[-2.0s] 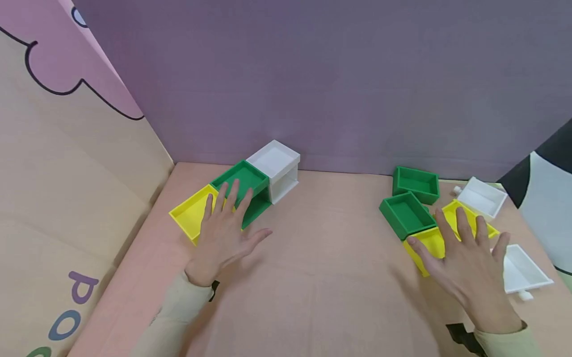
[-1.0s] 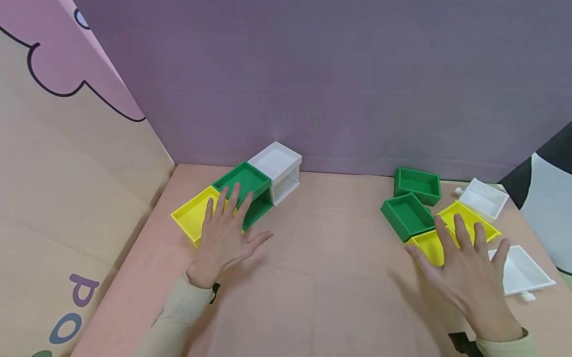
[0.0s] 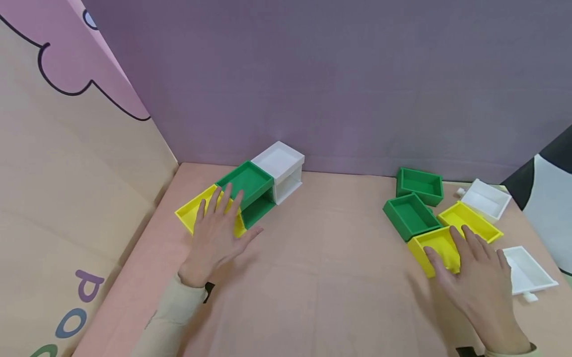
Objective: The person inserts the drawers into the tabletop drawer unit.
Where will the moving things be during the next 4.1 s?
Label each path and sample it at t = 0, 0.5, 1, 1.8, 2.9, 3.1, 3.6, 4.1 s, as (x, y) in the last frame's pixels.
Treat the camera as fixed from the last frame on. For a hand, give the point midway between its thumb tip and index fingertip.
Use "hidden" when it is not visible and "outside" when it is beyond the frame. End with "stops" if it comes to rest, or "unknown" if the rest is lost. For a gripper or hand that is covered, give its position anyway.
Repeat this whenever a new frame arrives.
yellow drawer: (439, 249) (439, 249) (439, 249) (439, 249) (442, 252) (442, 251) (437, 246) (422, 242)
left hand: (263, 208) (245, 201) (229, 197) (219, 213) stops
right hand: (444, 236) (462, 251) (469, 258) (466, 267) (466, 267) (468, 266) (463, 260) (448, 256)

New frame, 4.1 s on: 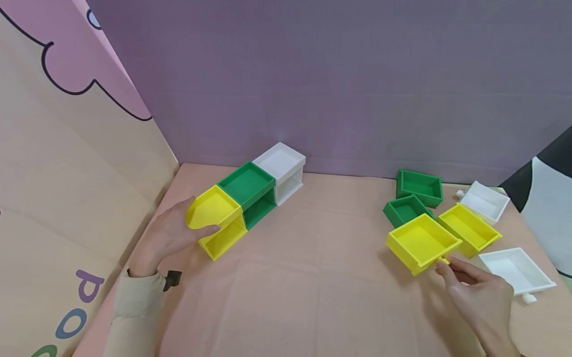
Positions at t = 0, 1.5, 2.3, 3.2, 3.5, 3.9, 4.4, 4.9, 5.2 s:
yellow drawer: (424, 243) (343, 244) (314, 249) (272, 251) (259, 252) (248, 250) (239, 251) stops
right hand: (448, 257) (368, 254) (340, 257) (299, 257) (285, 256) (273, 254) (264, 262) stops

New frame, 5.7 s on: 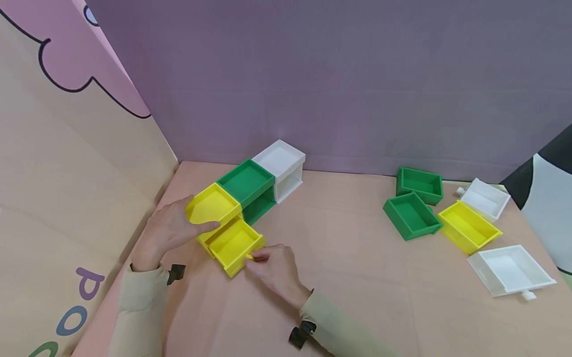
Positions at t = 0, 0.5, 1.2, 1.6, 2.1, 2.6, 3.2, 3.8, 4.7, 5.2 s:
yellow drawer: (235, 246) (233, 245) (232, 245) (232, 245) (231, 244) (231, 243) (228, 240) stops
right hand: (259, 255) (257, 253) (256, 255) (255, 256) (252, 256) (254, 251) (252, 248) (251, 246) stops

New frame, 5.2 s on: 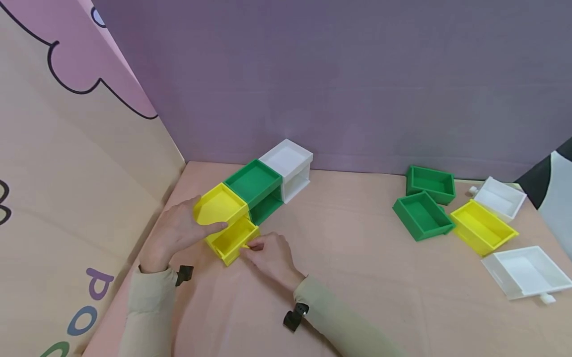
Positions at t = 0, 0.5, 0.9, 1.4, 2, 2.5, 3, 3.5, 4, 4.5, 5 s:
right hand: (254, 246) (251, 243) (249, 240) (249, 239) (252, 240) (266, 245) (289, 242) (320, 237) (350, 229) (375, 225) (399, 221)

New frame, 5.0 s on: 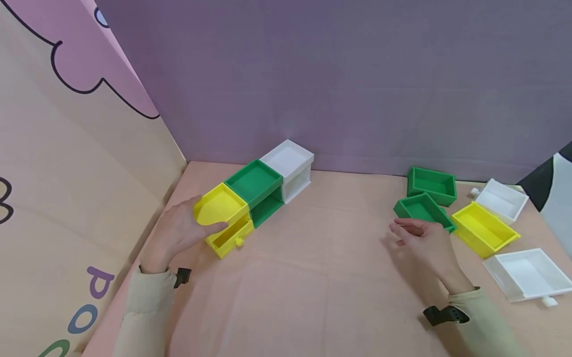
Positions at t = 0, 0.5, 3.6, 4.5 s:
yellow drawer: (484, 229) (484, 229) hidden (451, 216)
right hand: (400, 222) (436, 220) unknown

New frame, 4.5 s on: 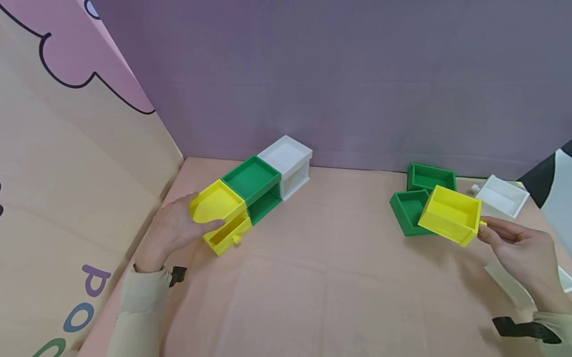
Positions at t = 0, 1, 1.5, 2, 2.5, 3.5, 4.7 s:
yellow drawer: (451, 214) (376, 221) (353, 227) (331, 235) (311, 241) (276, 248) (246, 241)
right hand: (484, 220) (404, 230) (377, 240) (356, 247) (335, 253) (302, 260) (273, 254)

